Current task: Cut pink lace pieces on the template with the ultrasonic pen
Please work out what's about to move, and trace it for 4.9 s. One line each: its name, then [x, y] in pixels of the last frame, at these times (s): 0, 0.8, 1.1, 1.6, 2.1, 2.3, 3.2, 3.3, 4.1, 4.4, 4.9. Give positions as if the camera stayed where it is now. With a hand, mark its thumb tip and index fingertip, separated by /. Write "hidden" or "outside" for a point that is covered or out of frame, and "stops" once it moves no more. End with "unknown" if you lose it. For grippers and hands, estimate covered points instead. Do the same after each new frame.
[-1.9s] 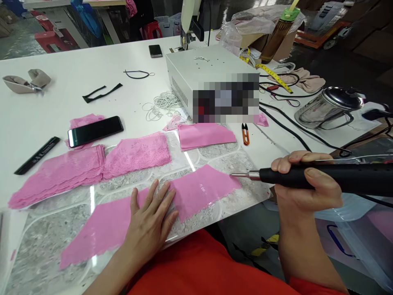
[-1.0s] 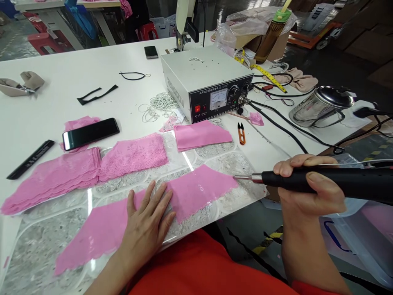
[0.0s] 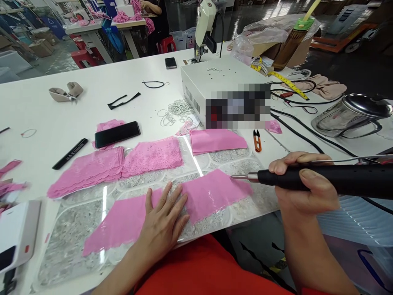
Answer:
layered pink lace panel: [214, 193] [213, 191] [213, 192] [204, 188] [154, 239] [127, 244] [108, 252] [109, 249] [74, 180] [70, 181] [66, 184]
layered pink lace panel: [122, 221] [122, 221] [122, 221] [122, 221] [122, 221] [122, 221] [126, 240] [125, 238] [85, 178] hidden hidden
left hand: [182, 211]/[189, 195] [183, 211]/[188, 197] [182, 214]/[189, 200] [245, 192]/[247, 195] [163, 204]/[166, 203] [118, 226]/[127, 225] [97, 262]/[104, 249] [97, 263]/[104, 248] [46, 191]/[52, 193] [103, 189]/[107, 183] [122, 168]/[127, 171]
right hand: [302, 176]/[302, 164] [281, 166]/[282, 159] [303, 170]/[303, 160] unknown

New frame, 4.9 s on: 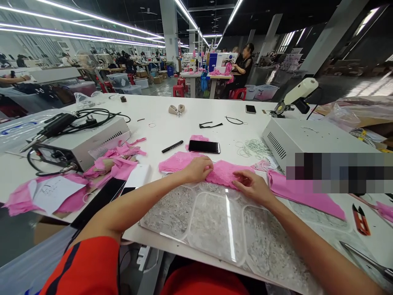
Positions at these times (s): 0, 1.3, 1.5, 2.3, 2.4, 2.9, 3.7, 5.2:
pink lace piece: [222, 172] [202, 215] stops
pink lace piece: hidden hidden hidden [231, 170] [231, 169] [230, 169] [231, 173] [281, 236]
left hand: [209, 168]/[210, 172] [209, 176]/[208, 180] [208, 175]/[208, 179] [208, 174]/[208, 177] [208, 174]/[208, 177] [211, 175]/[212, 175] [213, 178]/[210, 178] [280, 185]/[278, 181]
right hand: [231, 181]/[230, 175] [223, 179]/[221, 182] [223, 178]/[222, 181] [214, 177]/[213, 178] [213, 177]/[212, 178] [216, 175]/[215, 178] [235, 159]/[238, 163] [312, 199]/[306, 197]

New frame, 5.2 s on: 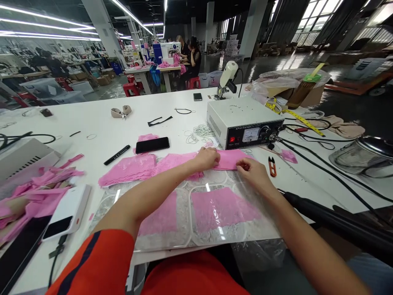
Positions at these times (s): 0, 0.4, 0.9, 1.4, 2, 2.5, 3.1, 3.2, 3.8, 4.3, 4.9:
plain pink fabric piece: [230, 158] [229, 157] [230, 157] [231, 161] [225, 203] [226, 214] [226, 215] [226, 215] [240, 209] stops
plain pink fabric piece: hidden hidden hidden hidden [224, 204] [226, 214] [226, 215] [227, 214] [221, 209] [187, 201] [150, 215]
left hand: [219, 163]/[218, 160] [220, 163]/[218, 158] [220, 160]/[216, 161] [224, 156]/[222, 161] [205, 218]/[204, 220] [238, 204]/[240, 205] [246, 200]/[249, 204] [246, 200]/[250, 204] [236, 191]/[239, 192] [172, 193]/[175, 192] [117, 223]/[124, 230]
right hand: [239, 167]/[236, 167] [233, 165]/[230, 165] [230, 162]/[228, 165] [236, 163]/[234, 162] [253, 207]/[244, 206] [257, 206]/[248, 201] [260, 205]/[254, 197] [261, 205]/[255, 197] [264, 214]/[258, 202] [197, 216]/[193, 218] [169, 226]/[159, 232]

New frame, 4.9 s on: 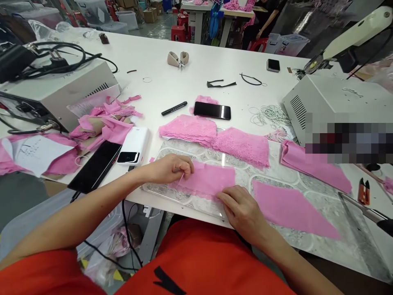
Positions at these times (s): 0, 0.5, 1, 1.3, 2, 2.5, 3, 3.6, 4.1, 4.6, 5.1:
plain pink fabric piece: [290, 208] [282, 203] [273, 205] [268, 205] [270, 205] [270, 201] [269, 200] [271, 200] stops
plain pink fabric piece: [206, 179] [219, 180] [206, 170] stops
left hand: [177, 173]/[185, 182] [216, 187]/[223, 191] [262, 208]/[258, 210] [259, 216]/[260, 214] [253, 217]/[258, 208] [257, 213]/[265, 207] [267, 209]/[275, 202] [296, 216]/[306, 211] [297, 220]/[306, 212] stops
right hand: [226, 197]/[216, 198] [283, 209]/[276, 206] [282, 192]/[273, 190] [278, 186]/[271, 186] [263, 177]/[257, 179] [303, 180]/[295, 176] [349, 228]/[341, 222] outside outside outside outside

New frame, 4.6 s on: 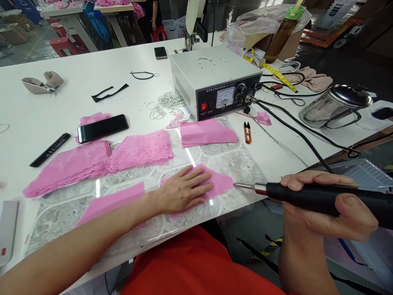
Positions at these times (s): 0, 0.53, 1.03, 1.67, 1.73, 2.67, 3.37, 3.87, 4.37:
black ultrasonic pen: [332, 201] [330, 199] [337, 178] [272, 160] [269, 159] hidden [205, 223] [202, 226] [207, 224]
plain pink fabric piece: [208, 182] [208, 181] [208, 184] [198, 188] [197, 188] stops
left hand: [204, 201]/[212, 186] [204, 201]/[212, 186] [200, 203]/[208, 185] [175, 212]/[183, 193] [173, 212]/[182, 193] [178, 207]/[181, 188] [181, 207]/[184, 188] [184, 204]/[185, 186] [184, 203]/[186, 186]
right hand: [334, 201]/[318, 182] [326, 197]/[313, 181] outside/[347, 147] [269, 153]/[259, 149] [264, 151]/[254, 147] unknown

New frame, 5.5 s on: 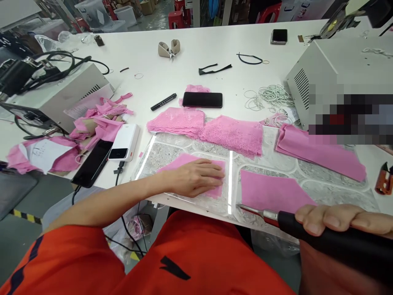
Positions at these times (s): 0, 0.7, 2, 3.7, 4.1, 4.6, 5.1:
black ultrasonic pen: hidden [300, 228] [299, 226] [210, 188] [164, 186] stops
plain pink fabric piece: [193, 170] [193, 172] [191, 173] [191, 173] [180, 170] stops
left hand: [215, 188]/[223, 187] [195, 190]/[207, 188] [198, 204]/[212, 194] [151, 172]/[168, 175] [154, 176]/[166, 182] [149, 178]/[165, 183] [148, 184]/[160, 186]

